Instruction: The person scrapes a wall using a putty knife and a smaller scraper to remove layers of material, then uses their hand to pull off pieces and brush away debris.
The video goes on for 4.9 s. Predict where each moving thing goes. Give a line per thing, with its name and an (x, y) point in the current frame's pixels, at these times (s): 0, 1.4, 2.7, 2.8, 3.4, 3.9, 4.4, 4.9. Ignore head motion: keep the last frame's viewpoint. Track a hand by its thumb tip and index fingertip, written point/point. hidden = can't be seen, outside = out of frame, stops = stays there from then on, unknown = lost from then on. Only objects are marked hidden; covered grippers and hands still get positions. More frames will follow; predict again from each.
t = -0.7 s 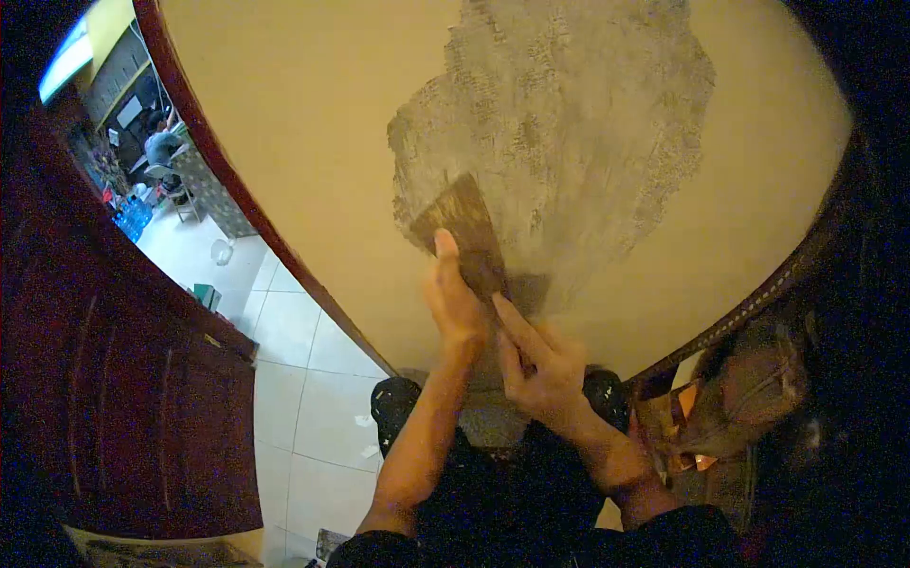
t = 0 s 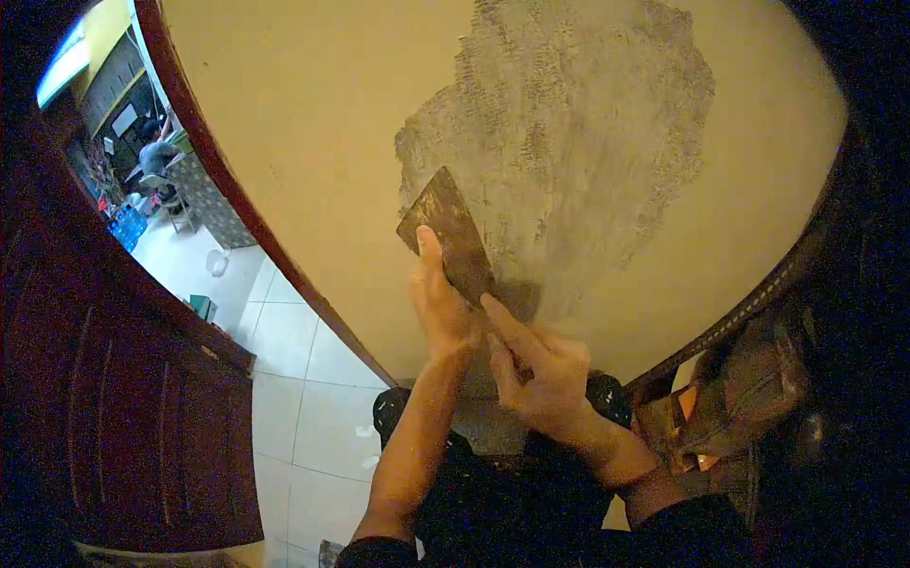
wide metal putty knife with wooden handle: (461, 248) (457, 243) (466, 231) (469, 227) (479, 243) (493, 256) (501, 294) (490, 333)
left hand: (420, 231)/(472, 236) (422, 228)/(462, 235) (426, 203)/(456, 202) (430, 199)/(471, 197) (428, 192)/(469, 223) (447, 218)/(474, 262) (478, 278)/(485, 278) (460, 325)/(465, 351)
right hand: (504, 341)/(491, 301) (496, 332)/(488, 291) (509, 328)/(497, 282) (516, 318)/(507, 270) (512, 326)/(524, 268) (526, 339)/(522, 323) (531, 374)/(539, 343) (524, 400)/(532, 381)

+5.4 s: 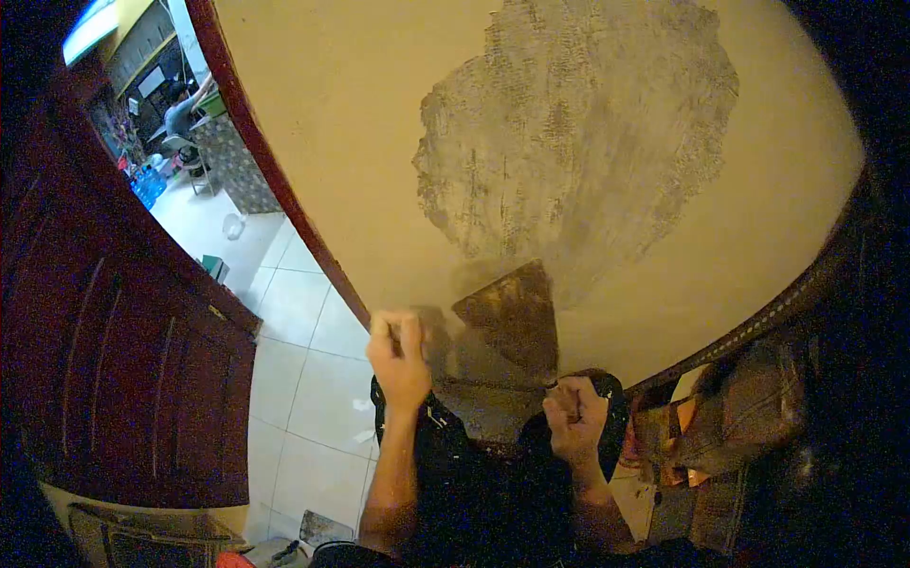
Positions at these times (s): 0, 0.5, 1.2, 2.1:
wide metal putty knife with wooden handle: (528, 335) (575, 336) (610, 350) (600, 348)
left hand: (409, 313)/(416, 326) (515, 309)/(512, 250) (467, 397)/(441, 369) (406, 396)/(409, 377)
right hand: (544, 399)/(557, 389) (587, 395)/(592, 398) (609, 405)/(609, 402) (604, 404)/(603, 403)

